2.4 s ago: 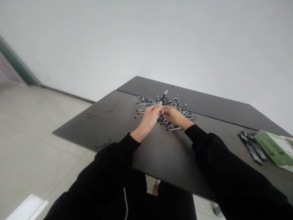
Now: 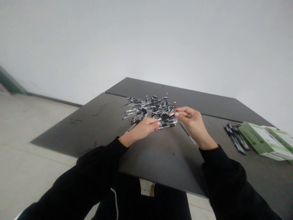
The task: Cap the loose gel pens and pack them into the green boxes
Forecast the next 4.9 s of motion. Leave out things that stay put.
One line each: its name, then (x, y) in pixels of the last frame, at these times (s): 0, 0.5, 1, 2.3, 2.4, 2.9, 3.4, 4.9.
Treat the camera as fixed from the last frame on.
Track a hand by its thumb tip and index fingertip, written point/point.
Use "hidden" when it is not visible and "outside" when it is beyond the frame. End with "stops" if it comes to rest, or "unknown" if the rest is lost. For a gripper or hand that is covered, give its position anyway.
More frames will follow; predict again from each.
clear gel pen with black grip: (155, 122) (166, 121) (230, 134) hidden hidden hidden hidden hidden
clear and black pen cap: (173, 114) (178, 114) (229, 124) hidden hidden hidden hidden hidden
clear pen barrel with black grip: hidden hidden (159, 119) (165, 129) (166, 129) (166, 130) (166, 131) (158, 122)
thin black ink refill: (189, 135) (189, 135) (189, 135) (197, 141) (198, 128) (208, 114) (206, 114) hidden
left hand: (162, 123)/(154, 130) (168, 125)/(163, 133) (161, 123)/(165, 118) (167, 131)/(169, 133) (168, 132)/(170, 135) (168, 132)/(172, 135) (169, 132)/(172, 136) (162, 119)/(163, 124)
right hand: (173, 114)/(174, 111) (164, 121)/(161, 125) (228, 134)/(227, 136) (195, 141)/(198, 146) (193, 131)/(195, 135) (196, 115)/(195, 118) (194, 114)/(194, 118) (193, 118)/(189, 119)

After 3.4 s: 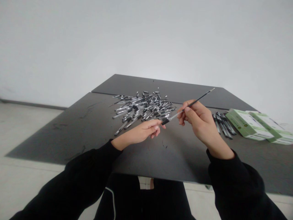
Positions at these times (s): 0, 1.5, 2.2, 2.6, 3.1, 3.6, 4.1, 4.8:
clear pen barrel with black grip: (157, 125) (149, 117) (154, 124) (156, 125) (152, 122) (151, 125) (152, 125) (126, 105)
small silver pen tip cone: hidden hidden (174, 115) (172, 120) (166, 119) (165, 119) (166, 118) (124, 100)
left hand: (160, 127)/(164, 130) (153, 114)/(155, 119) (158, 123)/(159, 130) (159, 126)/(159, 132) (159, 122)/(155, 124) (156, 118)/(154, 126) (158, 120)/(158, 129) (131, 99)/(132, 105)
right hand: (183, 106)/(183, 110) (185, 110)/(181, 111) (173, 116)/(173, 117) (169, 121)/(170, 122) (165, 119)/(166, 119) (163, 119)/(164, 120) (165, 117)/(165, 120) (159, 102)/(159, 96)

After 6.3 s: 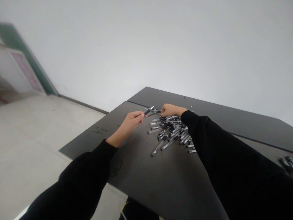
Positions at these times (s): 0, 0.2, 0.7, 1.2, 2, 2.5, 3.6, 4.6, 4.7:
clear pen barrel with black grip: (142, 116) (143, 118) (148, 120) (149, 121) (263, 165) outside hidden hidden hidden
clear and black pen cap: (159, 112) (161, 105) (164, 111) (161, 116) (268, 146) hidden hidden hidden hidden
left hand: (145, 115)/(145, 120) (146, 117)/(146, 123) (148, 121)/(148, 127) (152, 122)/(149, 129) (176, 137)/(175, 141) (229, 170)/(230, 179) (281, 185)/(279, 174) (281, 185)/(274, 177) (281, 185)/(274, 177)
right hand: (163, 115)/(162, 115) (163, 107)/(162, 108) (165, 111)/(163, 111) (161, 116)/(161, 116) (254, 146)/(268, 162) (278, 160)/(283, 169) outside/(286, 174) outside outside

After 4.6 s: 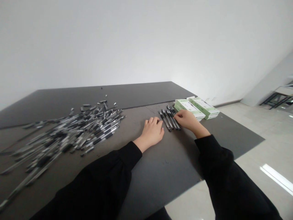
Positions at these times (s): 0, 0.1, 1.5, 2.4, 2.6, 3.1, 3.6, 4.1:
clear pen barrel with black grip: hidden hidden hidden (100, 139) (103, 138) outside outside (2, 163)
thin black ink refill: outside outside outside outside outside hidden hidden (57, 88)
left hand: (162, 128)/(162, 124) (163, 128)/(162, 124) (162, 128)/(162, 124) (102, 145)/(100, 145) (101, 142)/(101, 142) outside outside (9, 152)/(27, 157)
right hand: (176, 118)/(177, 122) (176, 118)/(178, 123) (180, 117)/(178, 119) (115, 130)/(111, 132) (120, 128)/(116, 129) (54, 143)/(47, 146) outside (55, 100)/(43, 96)

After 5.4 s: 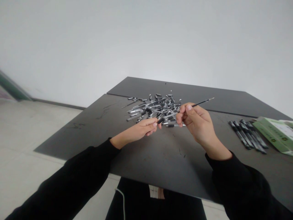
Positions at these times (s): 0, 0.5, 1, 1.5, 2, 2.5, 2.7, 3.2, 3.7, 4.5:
clear pen barrel with black grip: (154, 125) (150, 120) (147, 120) (149, 122) (174, 126) (174, 127) (174, 126) (174, 127) (170, 126) (166, 130)
small silver pen tip cone: hidden hidden hidden (184, 120) (200, 109) (193, 114) (191, 115) (189, 118) (184, 120) (176, 124)
left hand: (159, 123)/(161, 130) (155, 118)/(156, 123) (153, 115)/(153, 121) (154, 117)/(154, 124) (182, 126)/(181, 134) (180, 126)/(179, 134) (180, 126)/(180, 134) (181, 126)/(180, 134) (178, 124)/(174, 129) (178, 128)/(173, 129)
right hand: (187, 102)/(181, 113) (178, 111)/(176, 106) (192, 117)/(188, 117) (187, 120)/(184, 123) (203, 106)/(199, 106) (194, 111)/(192, 114) (192, 113)/(190, 116) (190, 115)/(190, 119) (185, 116)/(182, 120) (177, 121)/(177, 125)

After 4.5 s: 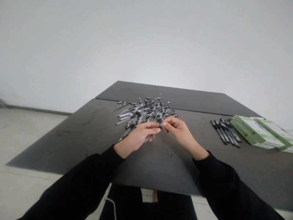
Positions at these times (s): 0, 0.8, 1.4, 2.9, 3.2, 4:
clear pen barrel with black grip: (153, 132) (152, 138) (152, 135) (147, 126) (150, 126) (152, 126)
left hand: (163, 129)/(160, 130) (161, 128)/(162, 137) (163, 132)/(160, 136) (156, 124)/(155, 129) (157, 125)/(155, 130) (158, 127)/(156, 133)
right hand: (161, 123)/(163, 126) (162, 123)/(164, 127) (163, 121)/(166, 126) (182, 112)/(180, 111) (177, 117)/(174, 115) (178, 113)/(173, 109)

